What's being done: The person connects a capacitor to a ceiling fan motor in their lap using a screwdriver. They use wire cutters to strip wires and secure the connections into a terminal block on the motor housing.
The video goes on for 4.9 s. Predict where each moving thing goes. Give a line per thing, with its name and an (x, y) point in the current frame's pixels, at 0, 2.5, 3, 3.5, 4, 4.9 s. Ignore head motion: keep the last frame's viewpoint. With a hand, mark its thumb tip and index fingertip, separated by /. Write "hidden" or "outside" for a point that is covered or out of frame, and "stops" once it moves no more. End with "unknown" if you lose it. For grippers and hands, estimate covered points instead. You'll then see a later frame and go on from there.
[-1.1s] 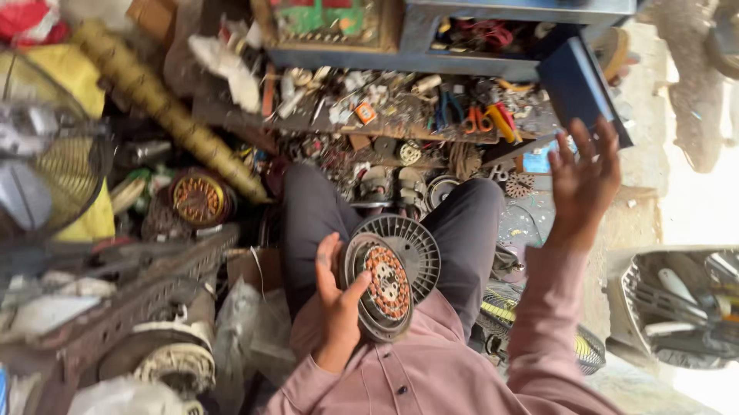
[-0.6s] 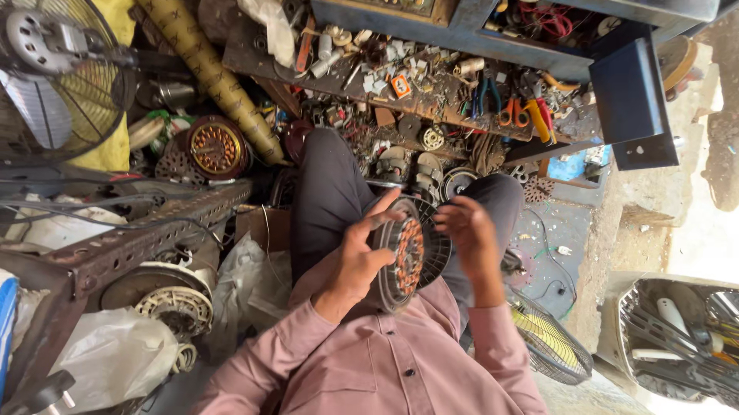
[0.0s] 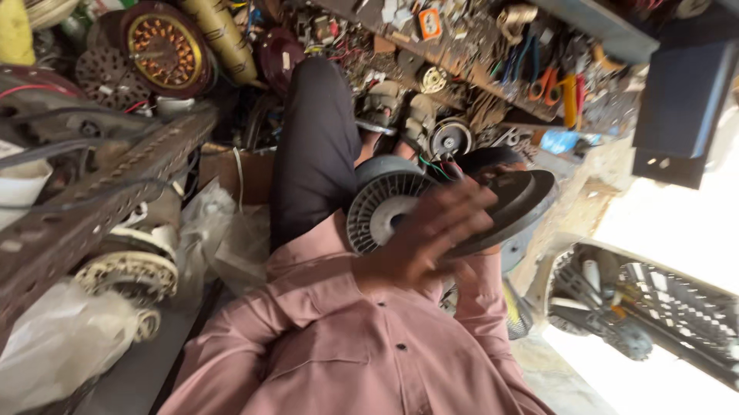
fan stator with copper coils in dark round housing: (503, 214) (452, 2) stops
silver capacitor with blue wires: hidden outside (458, 222) (438, 237) (431, 250) (411, 159)
left hand: (479, 270)/(493, 213) (625, 413)/(634, 387) (459, 233)/(449, 210) (434, 220)/(441, 237) (434, 234)/(431, 253) (422, 170)/(407, 154)
right hand: (499, 179)/(464, 165) outside (482, 231)/(502, 205) (462, 222)/(462, 222) (533, 220)/(528, 227) (501, 197)/(539, 193)

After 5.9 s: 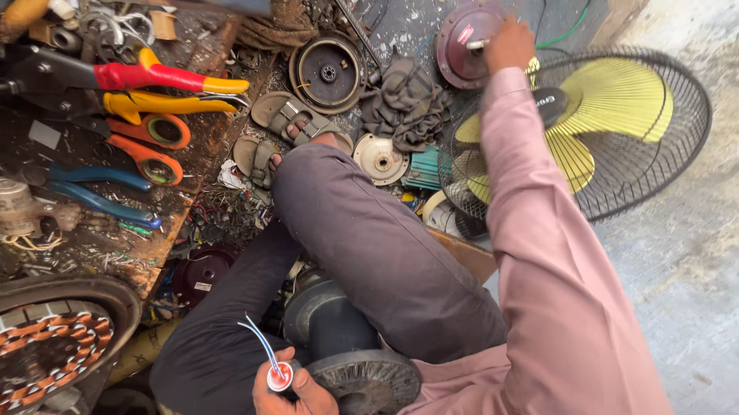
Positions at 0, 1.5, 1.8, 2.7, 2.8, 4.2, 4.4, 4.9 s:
silver capacitor with blue wires: (281, 378) (265, 376) outside (324, 414) outside outside outside outside
maroon ceiling fan motor: (475, 44) (562, 195) (486, 306) (354, 402) outside outside stops
left hand: (301, 372)/(276, 363) (256, 374)/(254, 347) outside/(255, 386) outside/(302, 385) outside/(305, 391) outside outside outside
right hand: (486, 4)/outside (718, 268)/outside outside outside outside outside outside outside

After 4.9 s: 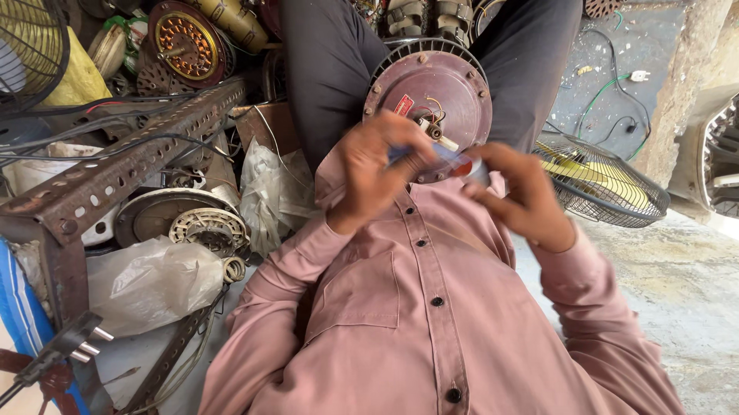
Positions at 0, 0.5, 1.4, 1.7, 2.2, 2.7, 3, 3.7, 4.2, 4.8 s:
silver capacitor with blue wires: (470, 169) (469, 165) (447, 160) (453, 154) (451, 143) (441, 152) (433, 156) (415, 151) (402, 146) (399, 151)
maroon ceiling fan motor: (428, 113) (435, 115) (433, 117) (433, 116) (431, 117) (430, 116) (430, 117) (427, 116) (415, 119) (416, 126)
left hand: (432, 149)/(424, 140) (429, 133)/(425, 122) (427, 142)/(421, 133) (428, 143)/(422, 133) (425, 140)/(423, 129) (423, 130)/(425, 122) (423, 126)/(429, 119) (446, 165)/(446, 151) (460, 157)/(457, 159) (445, 183)/(444, 179)
right hand: (465, 190)/(467, 157) (470, 170)/(459, 161) (447, 164)/(456, 154) (455, 155)/(465, 151) (472, 141)/(484, 110) (453, 122)/(460, 99) (457, 101)/(465, 74) (480, 135)/(488, 119) (472, 167)/(477, 157) (492, 154)/(493, 153)

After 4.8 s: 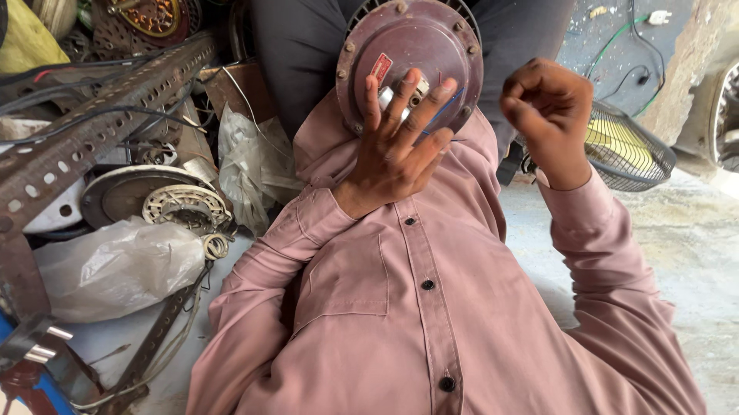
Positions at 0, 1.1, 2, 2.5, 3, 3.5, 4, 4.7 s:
silver capacitor with blue wires: (390, 104) hidden hidden hidden (413, 102) (417, 109) stops
orange-handled scissors: hidden hidden hidden hidden outside (483, 150) (470, 135) (473, 135)
left hand: (443, 139)/(442, 135) (456, 119)/(451, 111) (454, 114)/(445, 118) (452, 119)/(452, 105) (451, 108)/(451, 100) (445, 110)/(449, 106) (449, 111)/(449, 111) (444, 111)/(450, 116)
right hand: (497, 103)/(498, 102) (472, 116)/(475, 113) unknown

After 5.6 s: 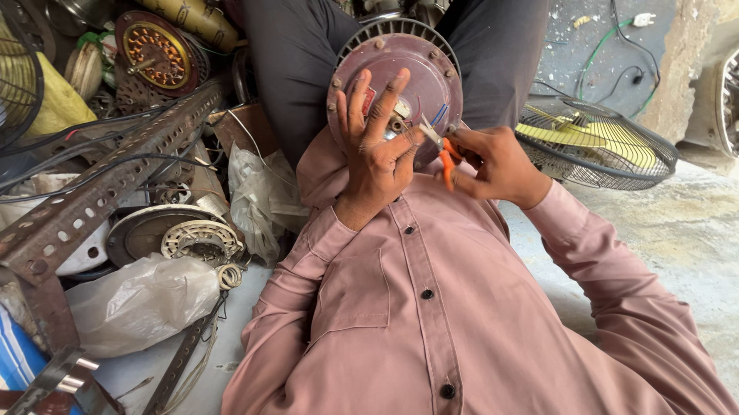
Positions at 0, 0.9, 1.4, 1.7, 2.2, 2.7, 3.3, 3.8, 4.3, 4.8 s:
orange-handled scissors: (446, 151) (481, 101) (479, 121) (469, 87) (469, 87) (469, 87) (469, 87) (469, 87) (484, 119) (510, 122)
left hand: (423, 135)/(427, 139) (429, 135)/(424, 130) (424, 132)/(427, 131) (425, 135)/(427, 135) (424, 133)/(431, 133) (423, 138)/(424, 140) (424, 135)/(430, 141) (431, 151)/(427, 128) (414, 138)/(412, 127) (415, 130)/(413, 130)
right hand: (447, 168)/(454, 155) (480, 120)/(500, 101) (480, 124)/(486, 119) (439, 132)/(433, 121) (437, 124)/(430, 120) (474, 112)/(472, 93) (437, 135)/(433, 130) (549, 40)/(566, 25) (475, 144)/(493, 122) (518, 140)/(505, 122)

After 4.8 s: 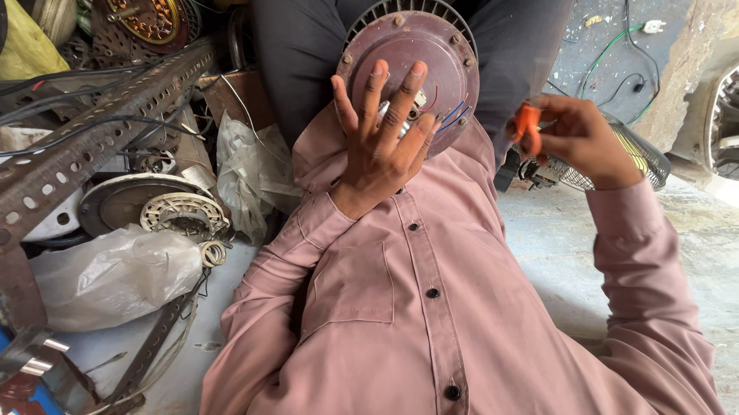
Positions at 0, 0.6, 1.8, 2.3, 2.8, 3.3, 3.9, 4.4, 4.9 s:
orange-handled scissors: (528, 121) (468, 162) (459, 150) (463, 146) (458, 147) (453, 142) (460, 121) (458, 124) (513, 90)
left hand: (426, 119)/(424, 118) (432, 120)/(436, 117) (433, 125)/(434, 131) (435, 124)/(435, 132) (438, 128)/(431, 117) (429, 120)/(433, 116) (431, 126)/(437, 118) (436, 123)/(439, 121) (440, 123)/(437, 122)
right hand: (527, 139)/(517, 119) (471, 191)/(473, 154) (465, 179)/(459, 143) (464, 171)/(463, 141) (456, 175)/(456, 140) (447, 165)/(456, 126) (456, 135)/(460, 99) (455, 129)/(466, 108) (508, 109)/(522, 104)

